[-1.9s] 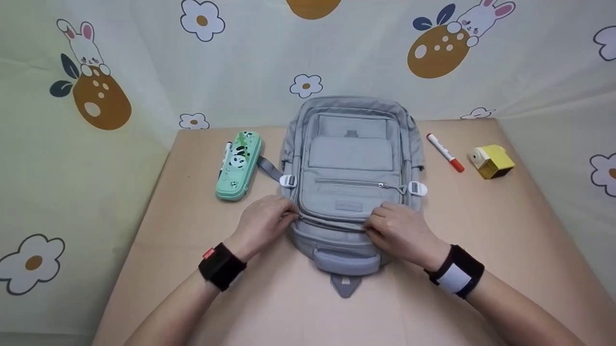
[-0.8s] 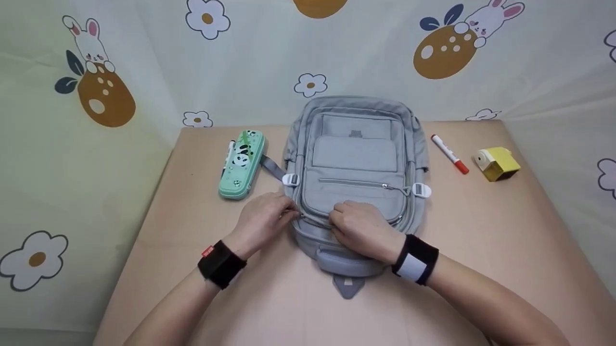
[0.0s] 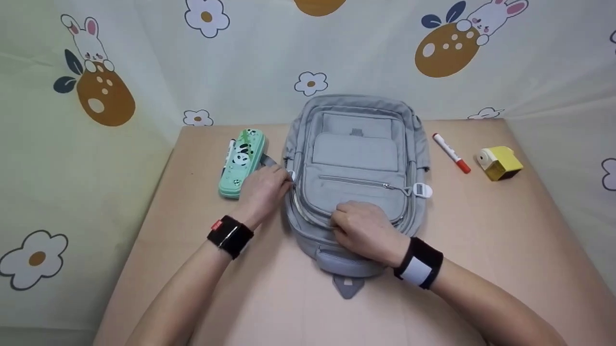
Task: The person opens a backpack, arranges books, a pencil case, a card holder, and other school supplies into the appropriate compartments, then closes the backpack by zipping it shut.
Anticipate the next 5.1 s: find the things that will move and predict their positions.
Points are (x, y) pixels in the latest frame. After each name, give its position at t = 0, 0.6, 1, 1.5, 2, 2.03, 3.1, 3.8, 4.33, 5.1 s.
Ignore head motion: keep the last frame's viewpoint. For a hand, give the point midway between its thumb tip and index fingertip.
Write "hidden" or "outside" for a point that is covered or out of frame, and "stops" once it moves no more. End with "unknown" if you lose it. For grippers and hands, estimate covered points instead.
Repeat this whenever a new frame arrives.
left hand: (287, 185) (289, 180) (289, 163) (291, 152) (299, 189) (301, 194) (308, 161) (306, 133) (307, 142) (233, 175)
right hand: (329, 231) (313, 220) (313, 219) (313, 219) (315, 219) (315, 218) (395, 181) (400, 149) (401, 143) (400, 143)

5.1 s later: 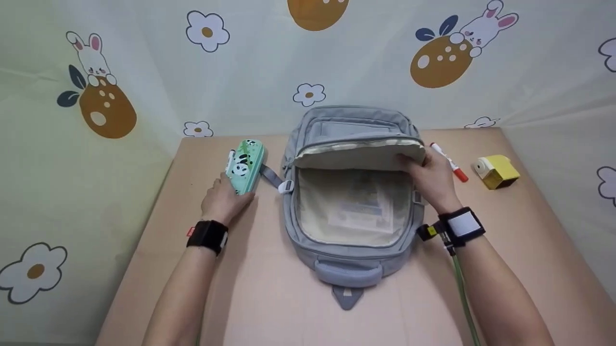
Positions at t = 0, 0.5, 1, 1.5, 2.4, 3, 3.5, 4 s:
mint green panda pencil case: (243, 172) (243, 173) (248, 182) (306, 209) (325, 184) (323, 190) stops
left hand: (232, 185) (231, 188) (228, 202) (281, 223) (321, 191) (291, 168) (307, 159) (306, 157)
right hand: (397, 153) (396, 153) (396, 152) (396, 150) (396, 152) (397, 154) (397, 155) (437, 161)

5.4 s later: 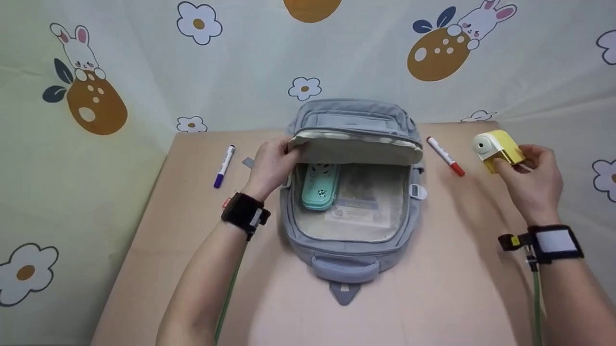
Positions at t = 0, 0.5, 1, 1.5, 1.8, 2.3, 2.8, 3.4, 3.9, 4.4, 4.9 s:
yellow pencil sharpener: (499, 152) (426, 192) (367, 183) (363, 182) (363, 187) (363, 187) hidden hidden hidden hidden hidden
left hand: (299, 154) (301, 150) (299, 152) (298, 154) (299, 156) (299, 173) (299, 200) (291, 212) (296, 221) (294, 208) (285, 164)
right hand: (507, 156) (436, 199) (370, 190) (369, 190) (406, 174) (410, 179) (402, 217) (397, 229) (391, 230) (350, 209) (304, 213)

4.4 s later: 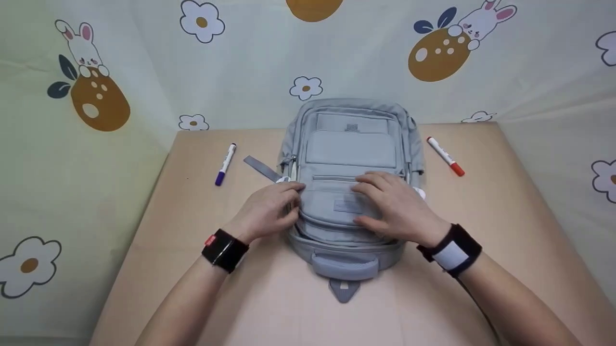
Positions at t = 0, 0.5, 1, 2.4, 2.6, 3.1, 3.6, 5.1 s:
left hand: (294, 206) (285, 162) (286, 160) (286, 185) (285, 184) (283, 189) (286, 217) (310, 242)
right hand: (350, 207) (304, 210) (298, 220) (321, 214) (346, 214) (357, 216) unknown

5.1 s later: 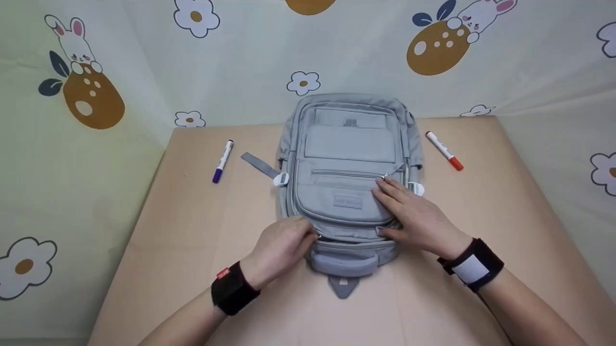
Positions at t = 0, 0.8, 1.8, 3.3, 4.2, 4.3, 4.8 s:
left hand: (310, 239) (311, 245) (295, 218) (324, 233) (323, 231) (323, 231) (336, 235)
right hand: (373, 214) (329, 237) (311, 246) (352, 247) (399, 231) (401, 229) (404, 228)

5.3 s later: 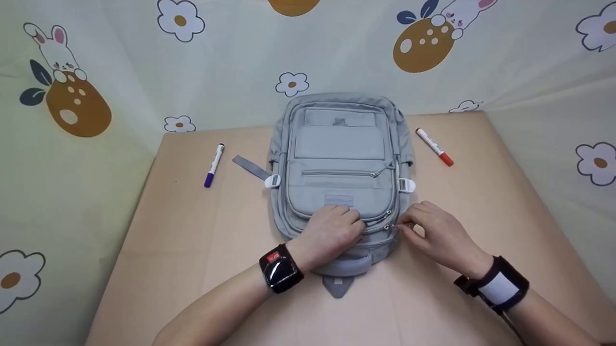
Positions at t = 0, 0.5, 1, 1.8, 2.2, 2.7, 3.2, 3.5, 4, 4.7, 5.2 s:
left hand: (355, 234) (356, 235) (356, 233) (371, 230) (370, 232) (371, 232) (366, 226) (363, 223) (367, 224) (329, 232) (338, 232)
right hand: (396, 229) (408, 207) (408, 192) (411, 190) (406, 164) (402, 149) (405, 162) (395, 193) (386, 202) (386, 204) (369, 221)

